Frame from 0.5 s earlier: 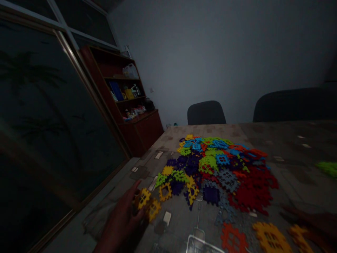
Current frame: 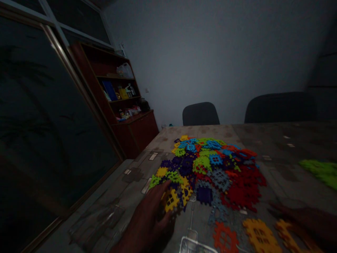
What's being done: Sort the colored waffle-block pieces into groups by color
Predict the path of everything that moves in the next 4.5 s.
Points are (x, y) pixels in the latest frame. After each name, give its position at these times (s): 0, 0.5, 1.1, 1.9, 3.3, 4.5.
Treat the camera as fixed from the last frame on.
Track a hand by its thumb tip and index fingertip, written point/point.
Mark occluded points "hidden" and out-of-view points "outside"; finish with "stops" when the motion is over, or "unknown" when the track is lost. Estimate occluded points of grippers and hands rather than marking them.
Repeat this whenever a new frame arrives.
yellow window waffle piece: (261, 236) (264, 237) (262, 240) (256, 220) outside outside
yellow arched door waffle piece: (292, 237) (300, 240) (298, 240) outside outside hidden
left hand: (167, 213)/(171, 184) (250, 250)/(261, 206) outside/(260, 211) (241, 228)/(255, 191) outside (314, 192)/(313, 187)

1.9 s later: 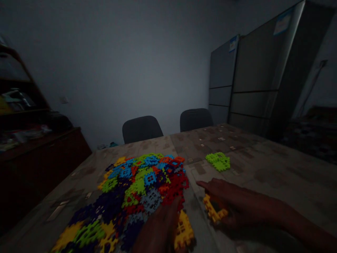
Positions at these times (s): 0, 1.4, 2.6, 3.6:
yellow window waffle piece: (183, 231) (282, 183) (287, 189) (287, 189)
yellow arched door waffle piece: (214, 209) (292, 177) (295, 180) (293, 182)
left hand: (172, 250)/(181, 199) (289, 197)/(270, 171) (208, 182)/(209, 177) (222, 215)/(224, 201)
right hand: (227, 227)/(197, 185) (298, 188)/(270, 161) (292, 178)/(269, 159) (297, 189)/(270, 169)

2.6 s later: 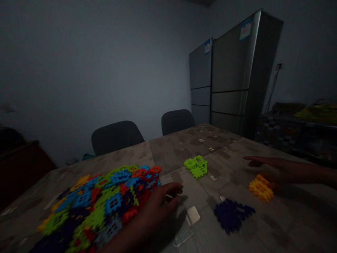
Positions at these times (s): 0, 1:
left hand: (180, 199)/(184, 190) (197, 237)/(200, 217)
right hand: (263, 177)/(243, 159) (268, 187)/(245, 168)

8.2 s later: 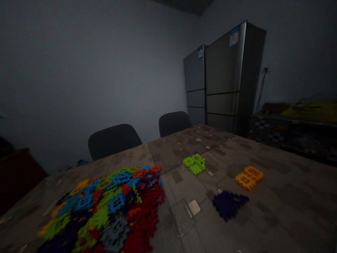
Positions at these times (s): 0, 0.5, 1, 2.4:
yellow window waffle piece: (245, 181) (245, 181) (245, 181) (232, 168)
yellow arched door waffle piece: (254, 174) (253, 175) (253, 177) (234, 166)

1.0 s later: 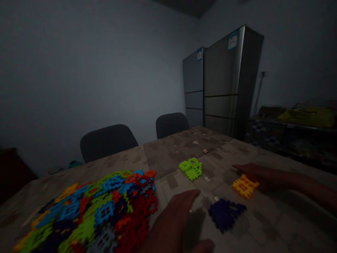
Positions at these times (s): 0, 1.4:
yellow window waffle piece: (243, 188) (229, 173)
yellow arched door waffle piece: (250, 182) (231, 170)
left hand: (211, 204)/(203, 187) (232, 185)/(222, 163)
right hand: (260, 190)/(232, 167) (238, 175)/(217, 156)

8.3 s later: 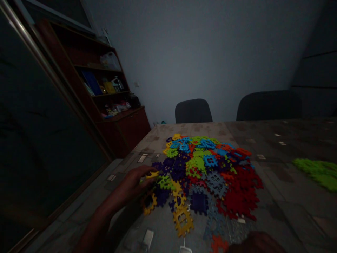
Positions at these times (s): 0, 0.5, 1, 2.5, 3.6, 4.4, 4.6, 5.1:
solid dark purple waffle piece: (199, 202) (199, 202) (199, 202) (218, 236) outside stops
purple window waffle piece: hidden hidden hidden hidden (192, 188) (204, 209) (205, 209) (204, 212)
left hand: (155, 178)/(159, 172) (160, 189)/(166, 178) (171, 196)/(177, 185) (178, 178)/(178, 163) (183, 189)/(191, 180) (195, 212)/(203, 199) (193, 214)/(201, 196) (188, 206)/(198, 185)

